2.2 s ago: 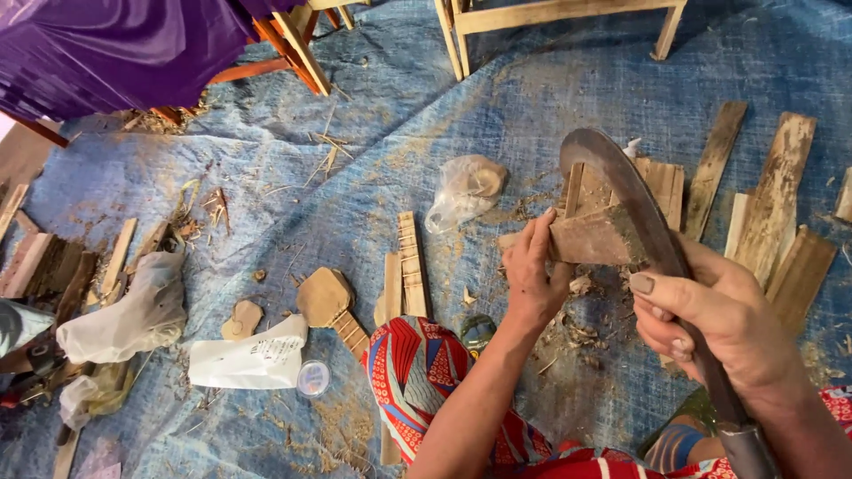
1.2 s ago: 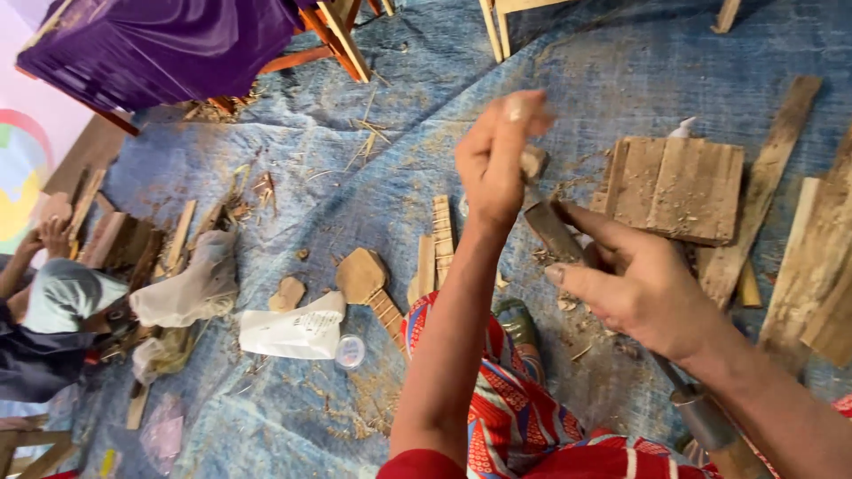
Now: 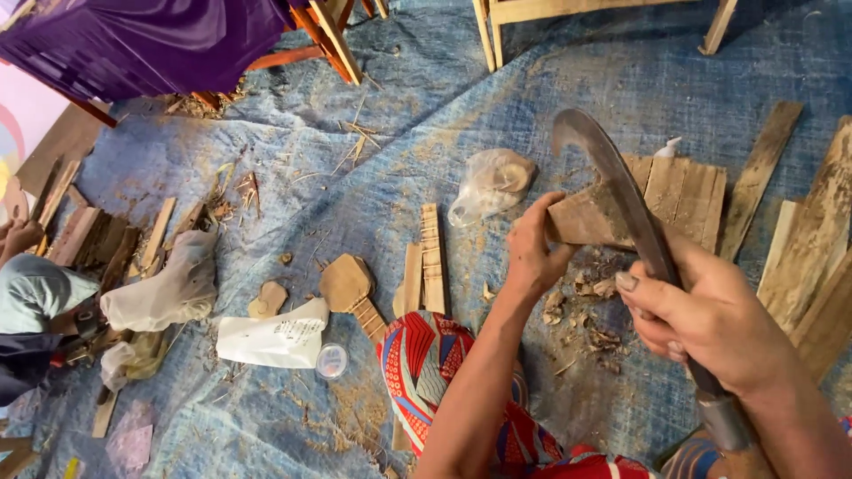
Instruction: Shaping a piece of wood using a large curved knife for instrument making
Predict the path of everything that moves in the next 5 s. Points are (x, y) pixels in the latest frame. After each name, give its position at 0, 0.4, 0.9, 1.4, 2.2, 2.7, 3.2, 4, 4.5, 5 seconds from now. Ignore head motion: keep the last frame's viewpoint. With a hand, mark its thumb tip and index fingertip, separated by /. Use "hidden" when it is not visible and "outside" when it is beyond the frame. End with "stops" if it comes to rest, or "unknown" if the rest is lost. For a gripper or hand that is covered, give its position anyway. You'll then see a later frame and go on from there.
large curved knife: (655, 255) (656, 248) (692, 239) (696, 258) (732, 254) (733, 255) (738, 257) (746, 262) (701, 269) (699, 271)
tapered piece of wood: (586, 220) (590, 213) (623, 219) (624, 229) (651, 241) (654, 242) (659, 244) (662, 248) (636, 252) (627, 254)
left hand: (579, 241)/(559, 193) (588, 234)/(568, 186) (611, 257)/(596, 198) (616, 260)/(598, 204) (633, 266)/(625, 212) (631, 268)/(627, 212) (635, 270)/(628, 215) (633, 270)/(632, 214) (628, 249)/(606, 226) (621, 248)/(596, 221)
right hand: (627, 288)/(625, 272) (631, 278)/(607, 227) (663, 289)/(644, 207) (674, 301)/(646, 282) (711, 309)/(679, 253) (712, 312)/(687, 295) (716, 316)/(692, 277) (721, 326)/(701, 311) (680, 324)/(656, 305) (677, 336)/(656, 327)

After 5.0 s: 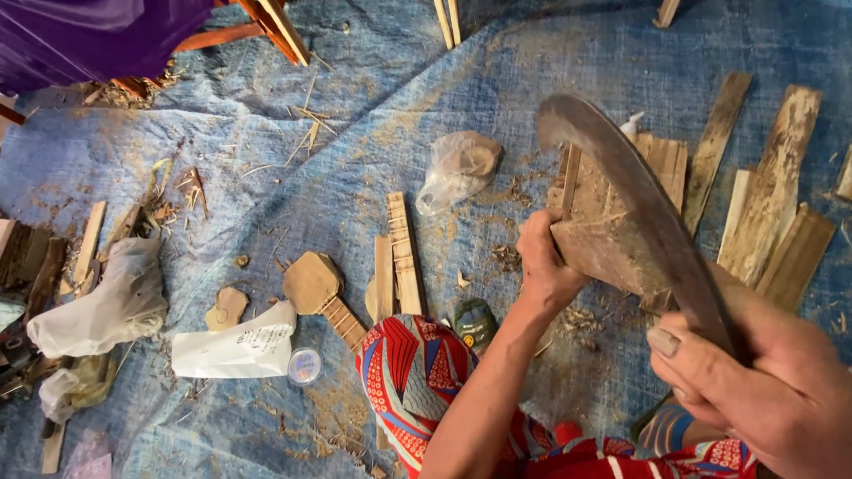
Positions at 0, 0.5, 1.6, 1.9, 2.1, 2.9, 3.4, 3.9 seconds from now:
large curved knife: (686, 277) (685, 275) (675, 258) (686, 262) (685, 267) (695, 279) (711, 274) (723, 278)
left hand: (592, 243)/(566, 217) (581, 234)/(557, 219) (581, 245)/(559, 222) (584, 242)/(562, 219) (580, 239)/(559, 218) (575, 233)/(556, 217) (573, 223)/(556, 212) (575, 239)/(557, 211)
right hand: (667, 347)/(644, 338) (666, 342)/(665, 350) (665, 327)/(637, 303) (671, 326)/(650, 312) (669, 334)/(653, 319) (679, 354)/(651, 333) (687, 349)/(651, 305) (692, 354)/(686, 361)

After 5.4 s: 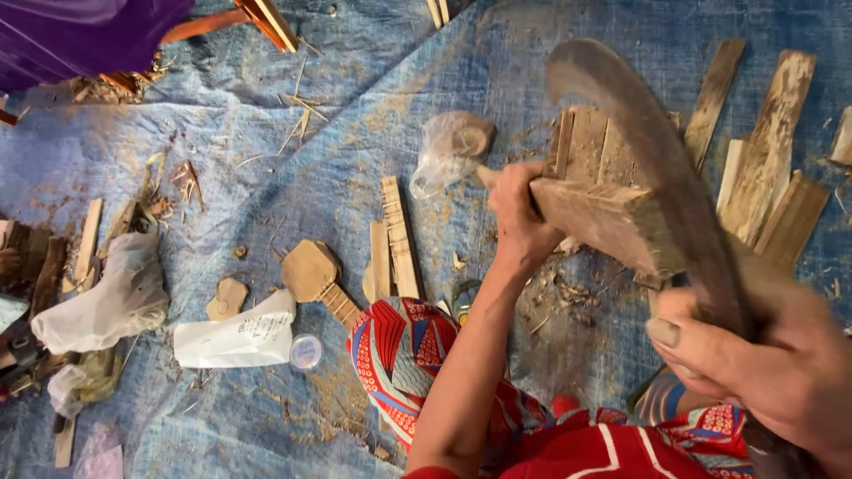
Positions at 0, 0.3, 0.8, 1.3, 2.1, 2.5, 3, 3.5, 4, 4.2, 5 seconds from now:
large curved knife: (706, 253) (653, 256) (637, 263) (633, 258) (606, 255) (594, 233) (604, 235) (593, 243) (601, 244) (620, 246) (636, 242)
tapered piece of wood: (588, 216) (569, 228) (564, 236) (564, 232) (556, 233) (537, 213) (540, 208) (538, 222) (546, 226) (554, 229) (562, 229)
left hand: (573, 200)/(552, 174) (569, 228)/(546, 202) (558, 237)/(540, 209) (561, 230)/(541, 205) (549, 219)/(530, 201) (532, 208)/(519, 185) (540, 212)/(522, 183) (540, 217)/(523, 197) (547, 220)/(530, 197) (552, 220)/(534, 194) (555, 219)/(537, 199)
right hand: (670, 336)/(675, 331) (626, 301)/(593, 229) (612, 313)/(581, 238) (607, 309)/(578, 227) (588, 303)/(564, 261) (575, 266)/(554, 201) (583, 262)/(555, 200) (578, 280)/(552, 222) (580, 284)/(556, 218) (599, 298)/(601, 299) (611, 297)/(595, 279)

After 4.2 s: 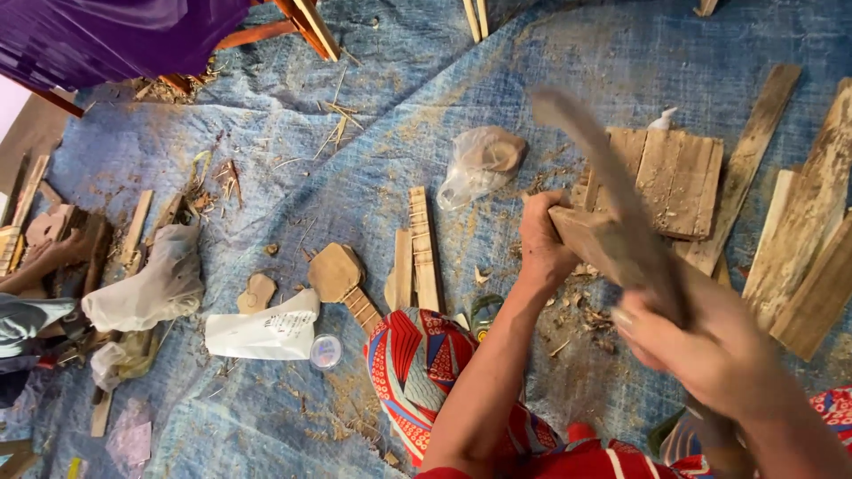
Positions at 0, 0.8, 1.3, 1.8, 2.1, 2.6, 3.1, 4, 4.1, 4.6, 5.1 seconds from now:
large curved knife: (658, 266) (676, 264) (703, 268) (691, 263) (668, 252) (697, 255) (732, 265) (665, 234) (660, 234) (681, 235) (683, 239)
tapered piece of wood: (590, 239) (598, 241) (611, 249) (607, 248) (594, 240) (608, 250) (617, 260) (589, 227) (590, 227) (604, 226) (612, 220)
left hand: (588, 230)/(569, 202) (591, 229)/(572, 208) (598, 229)/(578, 208) (594, 228)/(575, 209) (590, 233)/(570, 211) (591, 231)/(575, 213) (593, 231)/(574, 206) (630, 61)/(647, 74) (627, 46)/(628, 99) (666, 16)/(622, 93) (593, 283)/(559, 186)
right hand: (631, 320)/(633, 321) (644, 320)/(627, 300) (667, 351)/(649, 240) (654, 321)/(631, 242) (635, 309)/(638, 308) (664, 322)/(630, 243) (685, 371)/(670, 250) (634, 283)/(614, 222) (627, 291)/(609, 214) (645, 300)/(628, 263) (654, 281)/(635, 194)

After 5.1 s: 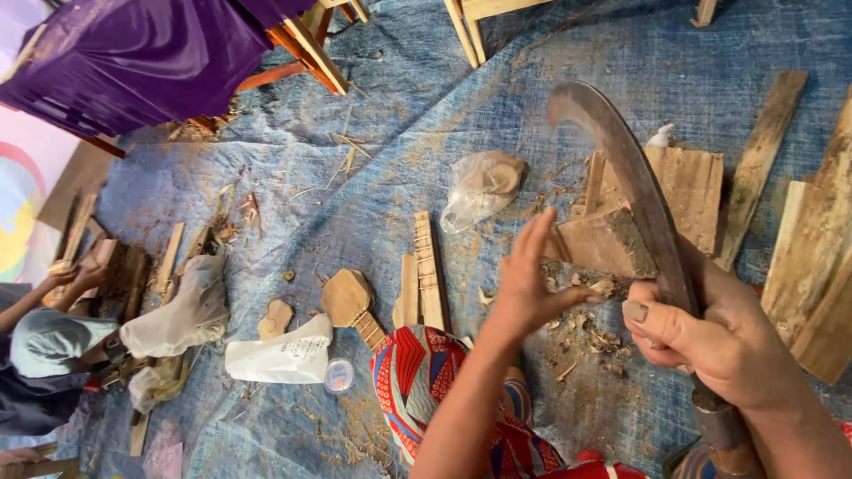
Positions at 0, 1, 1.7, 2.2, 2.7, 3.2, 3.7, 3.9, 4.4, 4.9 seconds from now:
large curved knife: (668, 262) (649, 270) (646, 262) (638, 265) (654, 261) (666, 268) (607, 252) (566, 248) (540, 248) (530, 244)
tapered piece of wood: (595, 243) (586, 248) (586, 253) (579, 252) (588, 249) (596, 256) (562, 226) (540, 231) (548, 225) (538, 222)
left hand: (594, 301)/(553, 204) (564, 259)/(551, 216) (563, 256)/(549, 212) (559, 254)/(543, 209) (557, 251)/(543, 206) (560, 247)/(544, 199) (516, 239)/(513, 194) (425, 143)/(419, 96) (477, 121)/(504, 139) (459, 127)/(478, 173)
right hand: (638, 306)/(619, 216) (621, 316)/(592, 257) (625, 329)/(600, 245) (616, 322)/(620, 216) (626, 317)/(625, 207) (643, 350)/(658, 221) (587, 274)/(588, 184) (563, 278)/(553, 198) (547, 290)/(525, 218) (545, 292)/(537, 214)

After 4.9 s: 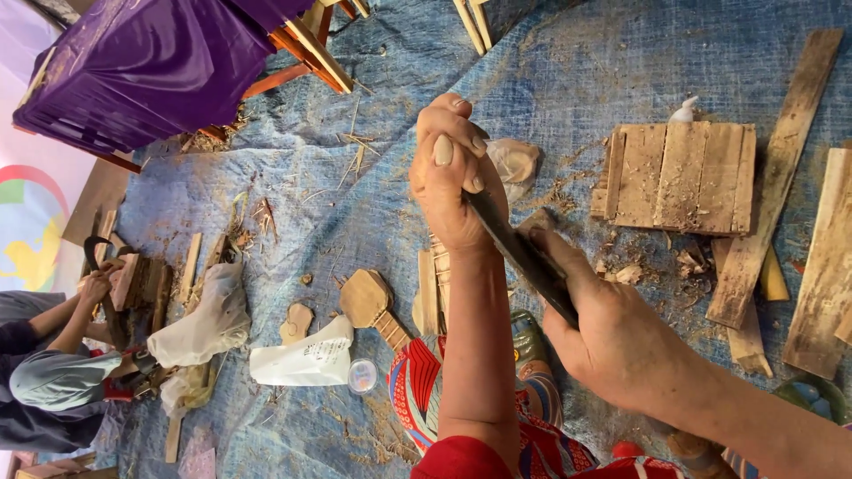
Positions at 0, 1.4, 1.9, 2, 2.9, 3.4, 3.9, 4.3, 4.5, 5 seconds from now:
large curved knife: (526, 259) (632, 277) (619, 274) (643, 287) (629, 254) (640, 251) (638, 250) (645, 251) (657, 261) (660, 234)
tapered piece of wood: (535, 233) (573, 234) (579, 249) (597, 272) (584, 234) (588, 233) (589, 234) (595, 237) (604, 242) (601, 216)
left hand: (441, 143)/(466, 189) (572, 265)/(558, 206) (569, 259)/(554, 212) (576, 264)/(560, 213) (571, 258)/(549, 211) (560, 259)/(545, 215) (558, 252)/(542, 217) (561, 249)/(544, 213) (562, 250)/(544, 211) (571, 252)/(557, 198)
right hand: (546, 308)/(533, 225) (605, 318)/(567, 261) (599, 324)/(578, 235) (617, 346)/(594, 255) (606, 298)/(587, 221) (614, 297)/(615, 196) (617, 294)/(614, 205) (622, 307)/(614, 226) (628, 321)/(629, 217) (629, 276)/(616, 216)

